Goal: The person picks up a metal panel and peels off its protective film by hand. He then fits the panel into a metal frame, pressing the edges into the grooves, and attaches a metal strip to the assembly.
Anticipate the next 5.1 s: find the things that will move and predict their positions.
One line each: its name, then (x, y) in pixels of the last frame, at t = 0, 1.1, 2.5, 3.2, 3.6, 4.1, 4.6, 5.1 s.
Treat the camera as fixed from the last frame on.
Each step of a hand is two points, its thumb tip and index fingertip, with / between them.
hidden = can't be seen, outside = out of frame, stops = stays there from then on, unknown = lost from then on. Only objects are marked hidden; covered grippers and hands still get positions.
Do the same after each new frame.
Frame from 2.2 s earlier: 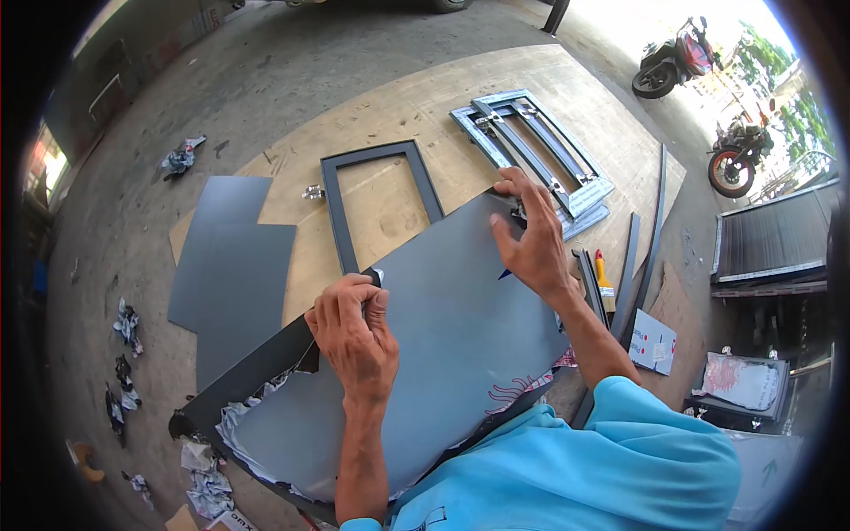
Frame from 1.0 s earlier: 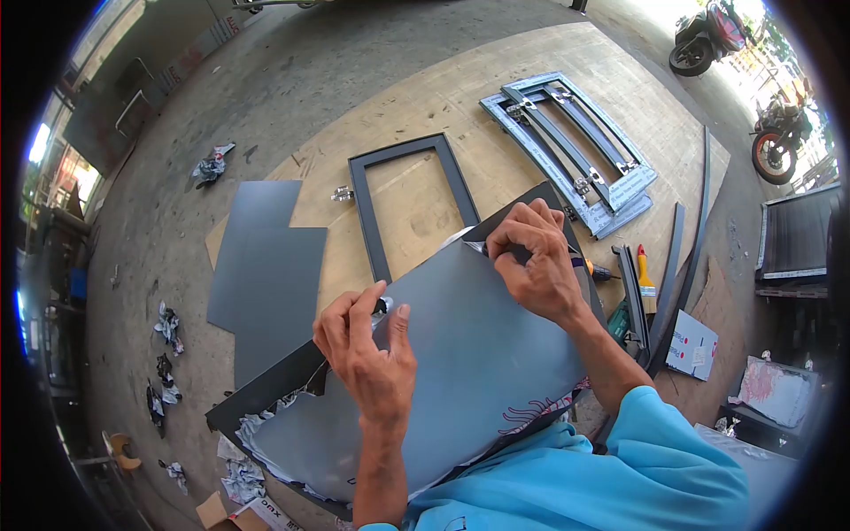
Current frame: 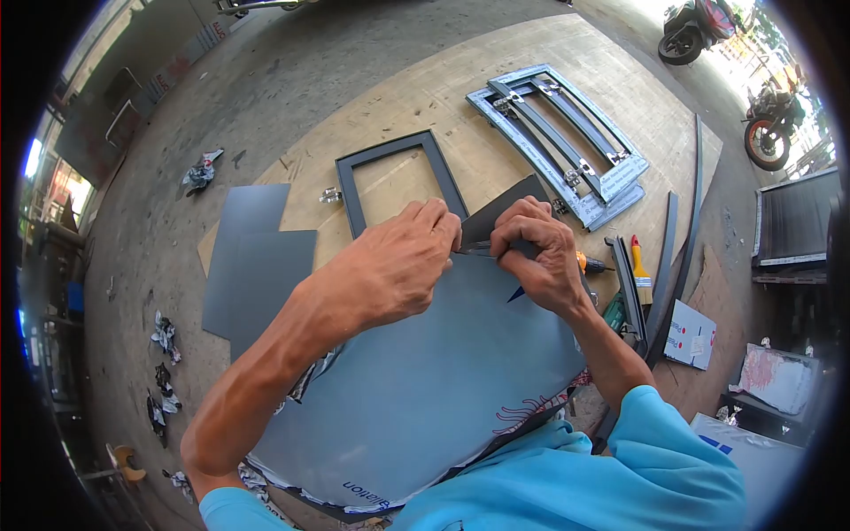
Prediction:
dark metal panel with protective film: (422, 372) (436, 368) (416, 399) (406, 397) (364, 427) (394, 412) (382, 434) outside
left hand: (432, 260)/(450, 248) (453, 309)/(451, 252) (453, 311)/(443, 291) (439, 327)/(430, 294) (446, 491)/(435, 469) (329, 508)/(326, 502) (311, 509)/(310, 502) (111, 427)/(104, 408)
right hand: (505, 256)/(503, 254) (507, 255)/(504, 258) (538, 229)/(530, 219) (542, 234)/(529, 223) (492, 304)/(481, 288) (386, 320)/(407, 290) (433, 325)/(478, 286) unknown

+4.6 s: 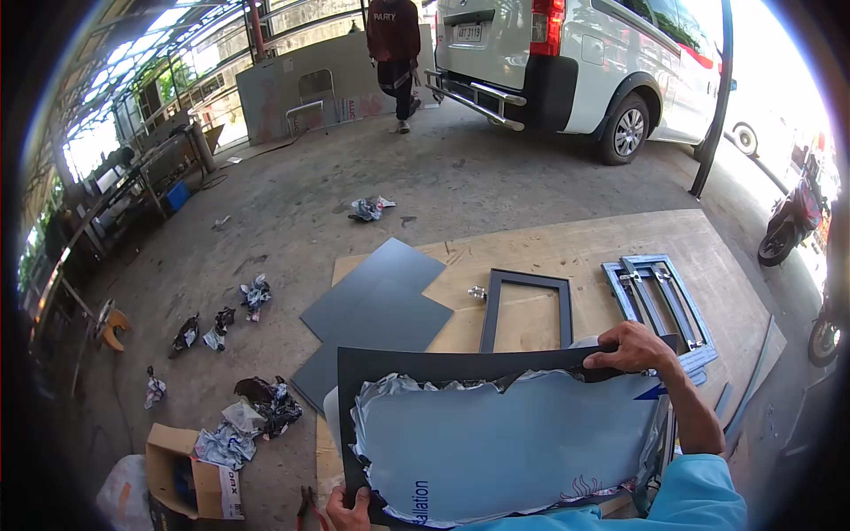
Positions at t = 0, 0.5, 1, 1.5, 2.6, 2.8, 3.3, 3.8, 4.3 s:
dark metal panel with protective film: (505, 435) (638, 176) (660, 286) (538, 346) (524, 342) stops
left hand: (363, 486)/(352, 485) (303, 287)/(294, 273) (414, 333)/(406, 324) (445, 364)/(441, 361) (476, 365)/(469, 353) (466, 344)/(455, 324) (310, 213)/(291, 187) (318, 206)/(299, 183) (315, 205)/(302, 180)
right hand: (584, 365)/(605, 361) (786, 206)/(782, 214) (713, 317)/(703, 339) (589, 365)/(587, 381) (566, 380)/(572, 377) (565, 384)/(573, 380) (564, 385)/(571, 381) (572, 383)/(573, 379) (573, 387)/(572, 381)

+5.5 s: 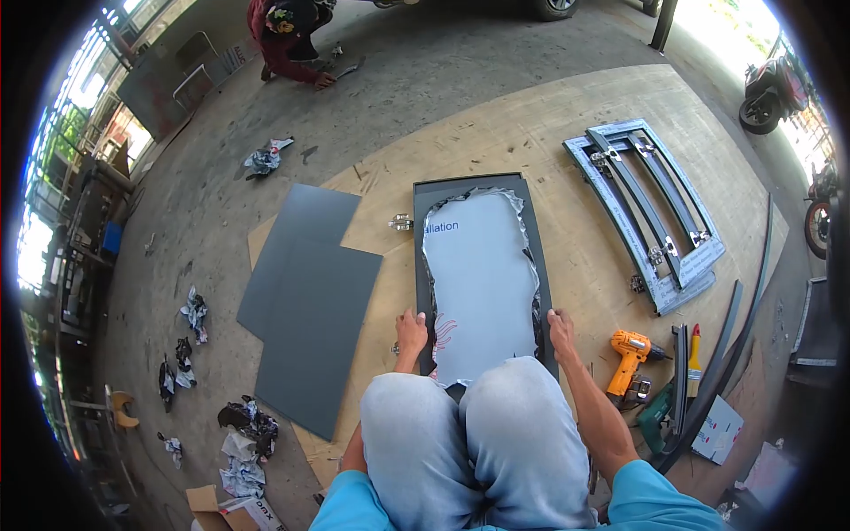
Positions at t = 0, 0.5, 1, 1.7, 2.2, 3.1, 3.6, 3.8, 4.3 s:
dark metal panel with protective film: (481, 284) (489, 288) (488, 298) (479, 302) (463, 312) (357, 82) (427, 214) (434, 241) (438, 224)
dark metal frame with hinges: (478, 276) (478, 276) (478, 276) (478, 276) (465, 284) outside (400, 162) (408, 200) (409, 164)
left hand: (420, 313)/(411, 309) (415, 299)/(418, 306) (412, 290)/(422, 296) (410, 292)/(416, 295) (396, 300)/(402, 297) (171, 201)/(171, 161) (303, 245)/(314, 230) (323, 269)/(324, 249) (342, 267)/(333, 237)
right hand: (549, 313)/(548, 313) (562, 315)/(565, 308) (565, 319)/(568, 310) (555, 323)/(559, 313) (534, 287)/(520, 294) outside (602, 128)/(573, 102) (566, 141)/(536, 159) (581, 118)/(542, 126)

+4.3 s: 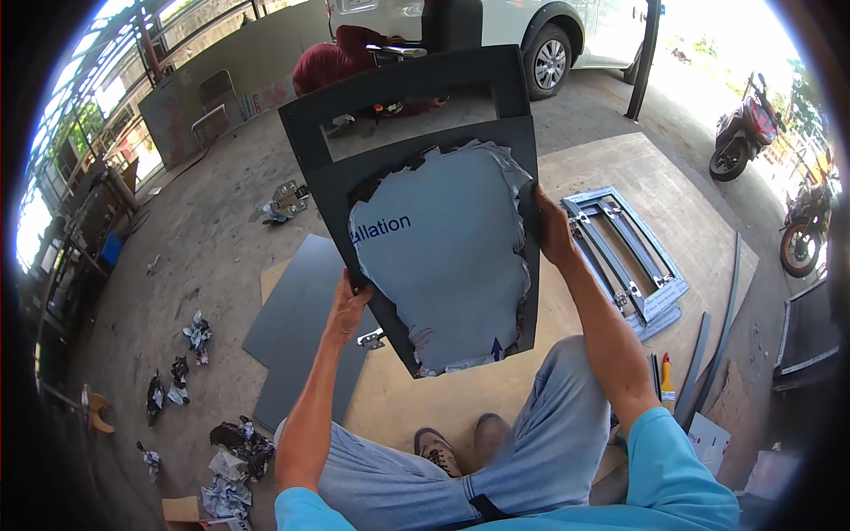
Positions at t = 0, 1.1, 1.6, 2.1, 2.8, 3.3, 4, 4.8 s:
dark metal panel with protective film: (445, 259) (457, 275) (470, 273) (481, 272) (476, 279) (480, 277) (500, 261) (477, 261)
dark metal frame with hinges: (436, 212) (446, 236) (468, 227) (488, 211) (476, 215) (480, 214) (513, 201) (489, 249)
left hand: (372, 287)/(366, 266) (348, 244)/(374, 251) (347, 243)/(371, 223) (373, 234)/(376, 223) (377, 222)/(382, 217) (383, 215)/(369, 214) (377, 200)/(368, 197) (383, 246)/(382, 244)
right hand: (540, 187)/(516, 194) (554, 213)/(546, 200) (572, 194)/(535, 200) (586, 190)/(552, 190) (591, 212)/(554, 203) (581, 219)/(562, 208) (578, 201)/(564, 192) (549, 243)/(545, 257)

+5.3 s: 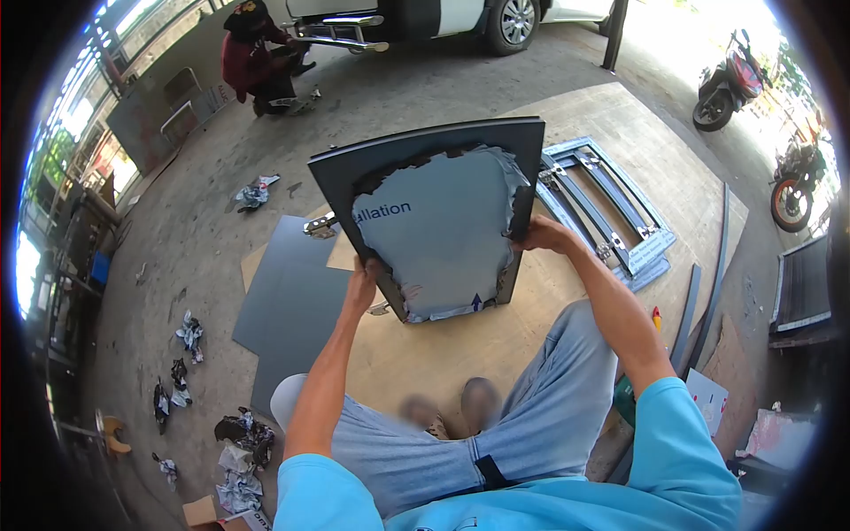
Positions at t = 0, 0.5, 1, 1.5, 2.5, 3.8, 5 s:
dark metal panel with protective film: (438, 228) (428, 196) (441, 208) (421, 252) (426, 255) (423, 314) (371, 266)
dark metal frame with hinges: (436, 219) (424, 197) (429, 225) (423, 261) (425, 262) (410, 305) (371, 266)
left hand: (372, 258)/(364, 254) (346, 213)/(342, 218) (341, 274)/(353, 263) (330, 272)/(346, 278) (310, 174)/(295, 188) (486, 159)/(493, 115) (237, 246)/(275, 233)
right hand: (514, 249)/(510, 238) (510, 171)/(511, 171) (516, 195)/(508, 197) (503, 217)/(505, 230) (518, 140)/(518, 155) (508, 172)/(512, 124) (495, 193)/(477, 195)

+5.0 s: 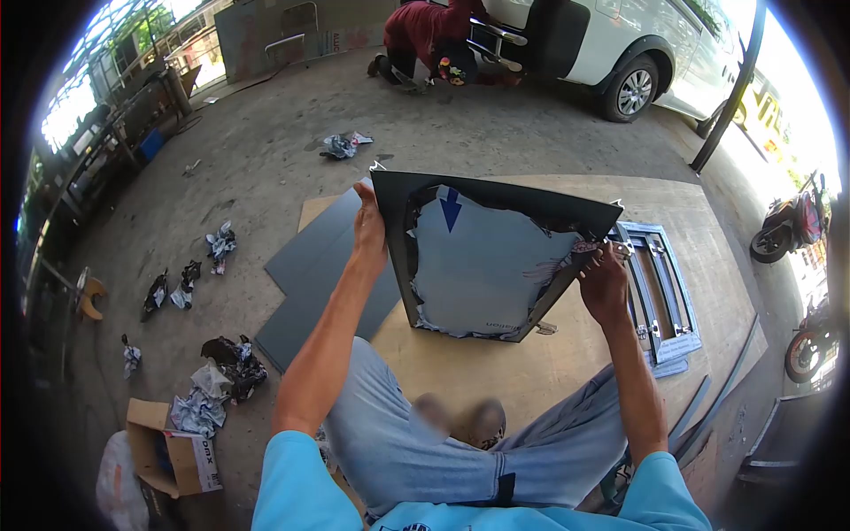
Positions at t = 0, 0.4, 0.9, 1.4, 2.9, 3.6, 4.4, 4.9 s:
dark metal panel with protective film: (489, 259) (496, 266) (520, 275) (551, 306) (527, 266) (480, 252) (461, 236) (518, 257)
dark metal frame with hinges: (489, 259) (496, 266) (524, 274) (553, 307) (525, 274) (481, 265) (461, 251) (517, 265)
dark metal channel strip: (653, 431) (653, 431) (653, 431) (653, 431) (653, 431) (653, 431) (653, 431) (657, 409)
left hand: (367, 179)/(402, 187) (433, 166)/(402, 179) (437, 146)/(428, 147) (614, 217)/(624, 212) (447, 184)/(421, 168) (389, 172)/(378, 165) (384, 148)/(378, 145) (413, 161)/(413, 166)
right hand: (610, 243)/(595, 238) (630, 243)/(638, 221) (602, 319)/(609, 303) (423, 425)/(467, 354) (604, 262)/(612, 243) (586, 393)/(590, 387) (599, 464)/(604, 460) (638, 429)/(647, 423)

